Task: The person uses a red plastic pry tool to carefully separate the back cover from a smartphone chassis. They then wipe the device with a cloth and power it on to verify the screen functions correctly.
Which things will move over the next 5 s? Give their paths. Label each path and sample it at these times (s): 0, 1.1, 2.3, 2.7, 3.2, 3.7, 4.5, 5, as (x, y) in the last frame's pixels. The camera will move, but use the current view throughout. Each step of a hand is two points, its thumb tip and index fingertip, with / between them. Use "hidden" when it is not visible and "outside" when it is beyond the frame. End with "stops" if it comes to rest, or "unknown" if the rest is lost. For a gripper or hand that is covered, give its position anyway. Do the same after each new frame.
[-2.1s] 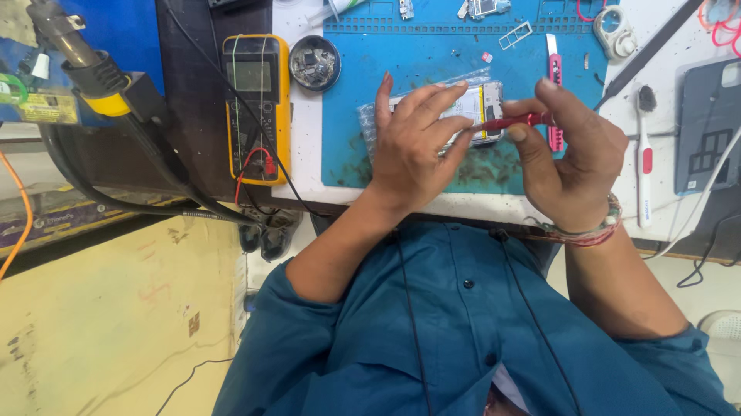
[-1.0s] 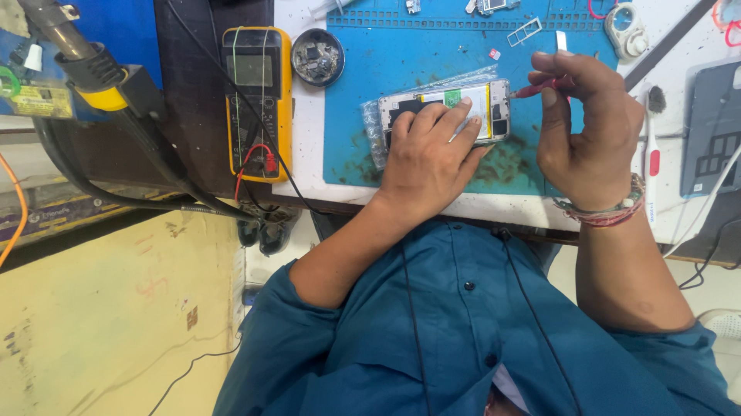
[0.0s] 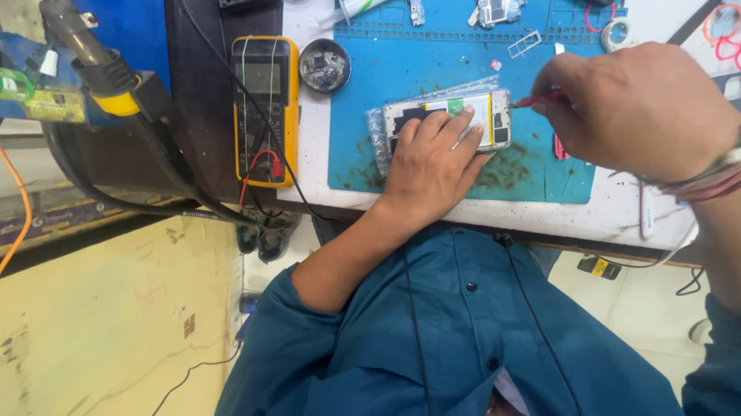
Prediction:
red precision screwdriver: (542, 99) (523, 110) (537, 104) (535, 126) (534, 126) (541, 92) stops
left hand: (485, 160)/(478, 128) (482, 167)/(476, 131) (467, 141)/(456, 117) (467, 140)/(466, 130) (489, 152)/(473, 115) (484, 166)/(477, 137) (485, 173)/(478, 129) (483, 177)/(478, 131)
right hand: (526, 116)/(548, 102) (521, 117)/(562, 115) (559, 102)/(582, 81) (561, 127)/(581, 109) (549, 128)/(571, 100) (553, 86)/(564, 70) (522, 95)/(556, 87) (521, 104)/(541, 91)

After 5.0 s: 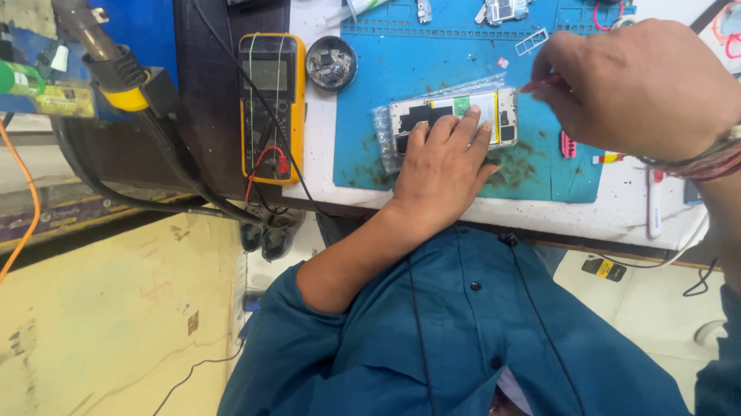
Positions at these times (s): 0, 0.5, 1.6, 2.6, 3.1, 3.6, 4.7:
red precision screwdriver: (546, 82) (538, 85) (518, 44) (474, 97) (460, 101) (445, 105) (435, 118)
left hand: (491, 172)/(486, 125) (494, 172)/(489, 122) (483, 175)/(480, 136) (413, 117)/(407, 104) (422, 122)/(413, 112) (443, 151)/(399, 79) (442, 152)/(397, 81)
right hand: (531, 97)/(552, 83) (553, 67)/(607, 73) (483, 48)/(489, 41) (482, 103)/(505, 73) (457, 104)/(463, 58) (448, 108)/(433, 87) (436, 132)/(456, 109)

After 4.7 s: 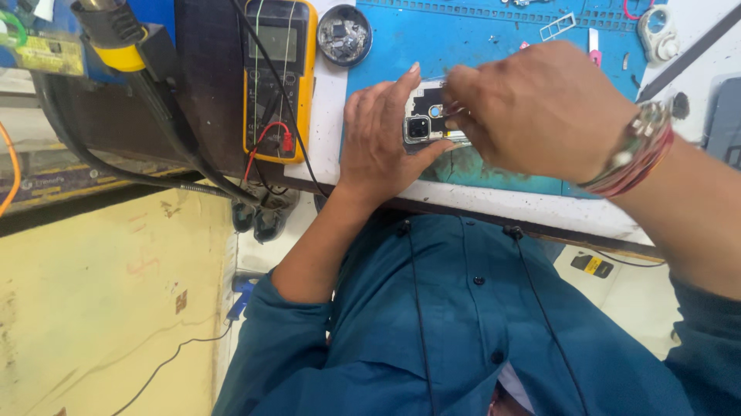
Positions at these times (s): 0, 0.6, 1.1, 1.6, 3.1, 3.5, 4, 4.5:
red precision screwdriver: (452, 112) (451, 105) (450, 99) (556, 124) (486, 88) (490, 105) (481, 116) (576, 112)
smartphone with exposed battery: (465, 113) (467, 113) (468, 114) (483, 101) (499, 118) (499, 118) (499, 118) (506, 116)
left hand: (451, 147)/(411, 70) (452, 148)/(412, 71) (450, 152)/(399, 69) (450, 153)/(399, 63) (421, 121)/(406, 88) (428, 130)/(425, 117) (425, 132)/(423, 121) (458, 159)/(447, 110)
right hand: (451, 126)/(473, 104) (454, 125)/(457, 108) (458, 104)/(503, 106) (537, 128)/(551, 112) (485, 94)/(514, 70) (494, 106)/(526, 80) (482, 116)/(512, 86) (586, 119)/(634, 93)

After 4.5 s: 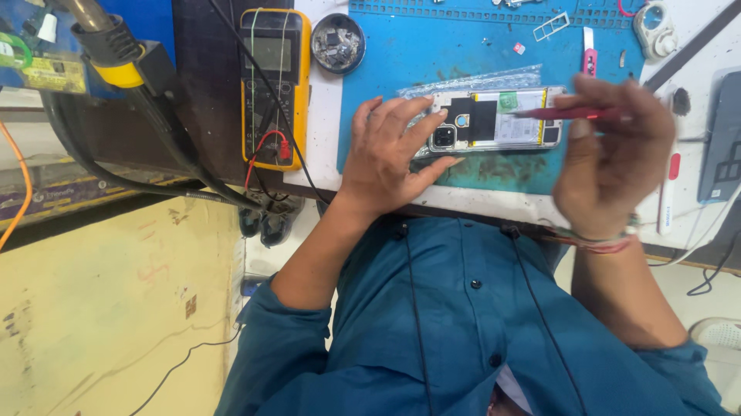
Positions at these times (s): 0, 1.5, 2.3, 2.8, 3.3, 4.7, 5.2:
red precision screwdriver: (567, 113) (603, 110) (604, 106) (597, 111) (599, 104) (673, 46) (673, 46)
pink utility knife: (589, 83) (589, 83) (589, 83) (589, 83) (589, 83) (677, 121) (617, 87)
left hand: (453, 161)/(440, 113) (459, 160)/(441, 89) (462, 160)/(442, 90) (461, 161)/(442, 93) (462, 162)/(441, 94) (478, 192)/(457, 114) (485, 189)/(474, 115)
right hand: (579, 120)/(624, 95) (602, 111)/(632, 106) (603, 112)/(620, 110) (599, 114)/(626, 119) (614, 97)/(633, 104) (648, 111)/(649, 103) (569, 61)/(564, 48)

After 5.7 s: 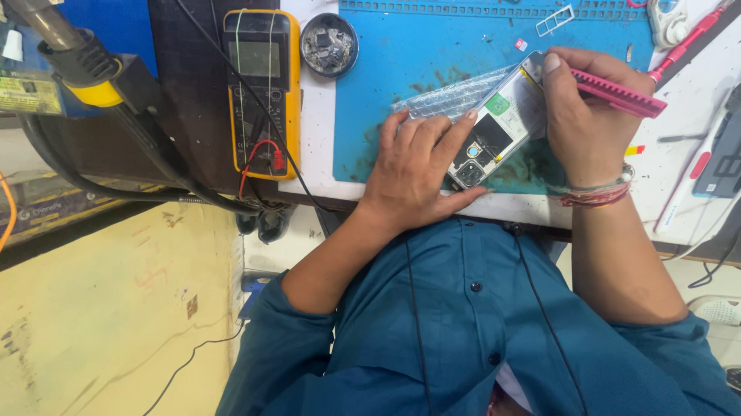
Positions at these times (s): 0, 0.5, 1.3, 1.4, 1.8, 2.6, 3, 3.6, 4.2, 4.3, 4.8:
smartphone with exposed battery: (501, 121) (504, 121) (505, 124) (505, 123) (507, 121) (511, 122) stops
pink utility knife: (607, 91) (595, 97) (589, 109) (595, 101) (595, 98) (591, 99) (590, 98) (588, 107) (527, 163) (515, 172) (505, 171)
left hand: (484, 194)/(469, 113) (485, 195)/(464, 108) (487, 198)/(462, 110) (488, 197)/(464, 109) (490, 196)/(463, 108) (490, 196)/(461, 109) (487, 195)/(457, 107) (490, 192)/(459, 103) stops
right hand: (555, 63)/(552, 61) (543, 71)/(539, 68) (540, 79)/(541, 71) (543, 77)/(542, 69) (552, 67)/(549, 64) (547, 81)/(542, 76) (545, 84)/(541, 83) (547, 80)/(542, 80) (491, 134)/(492, 134) (479, 146)/(478, 140) (481, 139)/(482, 137)

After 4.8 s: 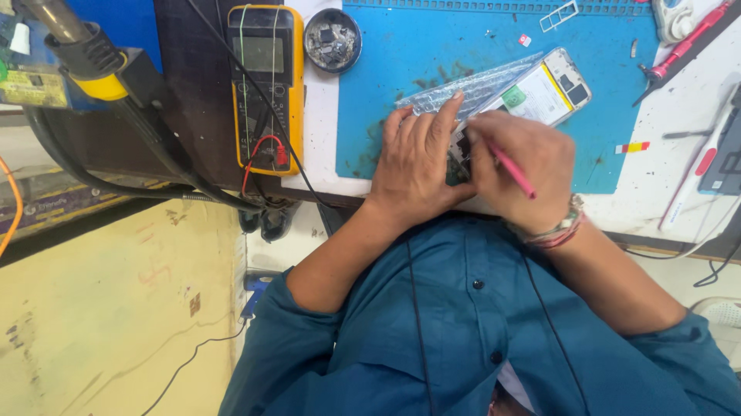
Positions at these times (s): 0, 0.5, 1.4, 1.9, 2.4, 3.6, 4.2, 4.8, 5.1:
smartphone with exposed battery: (518, 112) (516, 113) (545, 107) (525, 88) (532, 95) (507, 118) (505, 112) (511, 109) (511, 109)
pink utility knife: (506, 163) (524, 149) (528, 147) (495, 179) (632, 153) (593, 128) (568, 120) (538, 144) (551, 137)
left hand: (484, 187)/(456, 91) (489, 182)/(450, 88) (481, 183)/(441, 75) (463, 147)/(444, 73) (492, 169)/(463, 90) (484, 171)/(458, 102) (488, 172)/(462, 107) stops
right hand: (483, 131)/(483, 129) (489, 119)/(489, 117) (486, 116)/(485, 112) (458, 149)/(456, 137) (598, 119)/(593, 110) (558, 104)/(566, 88) (538, 91)/(544, 84) (498, 119)/(501, 106) (507, 103)/(509, 99)

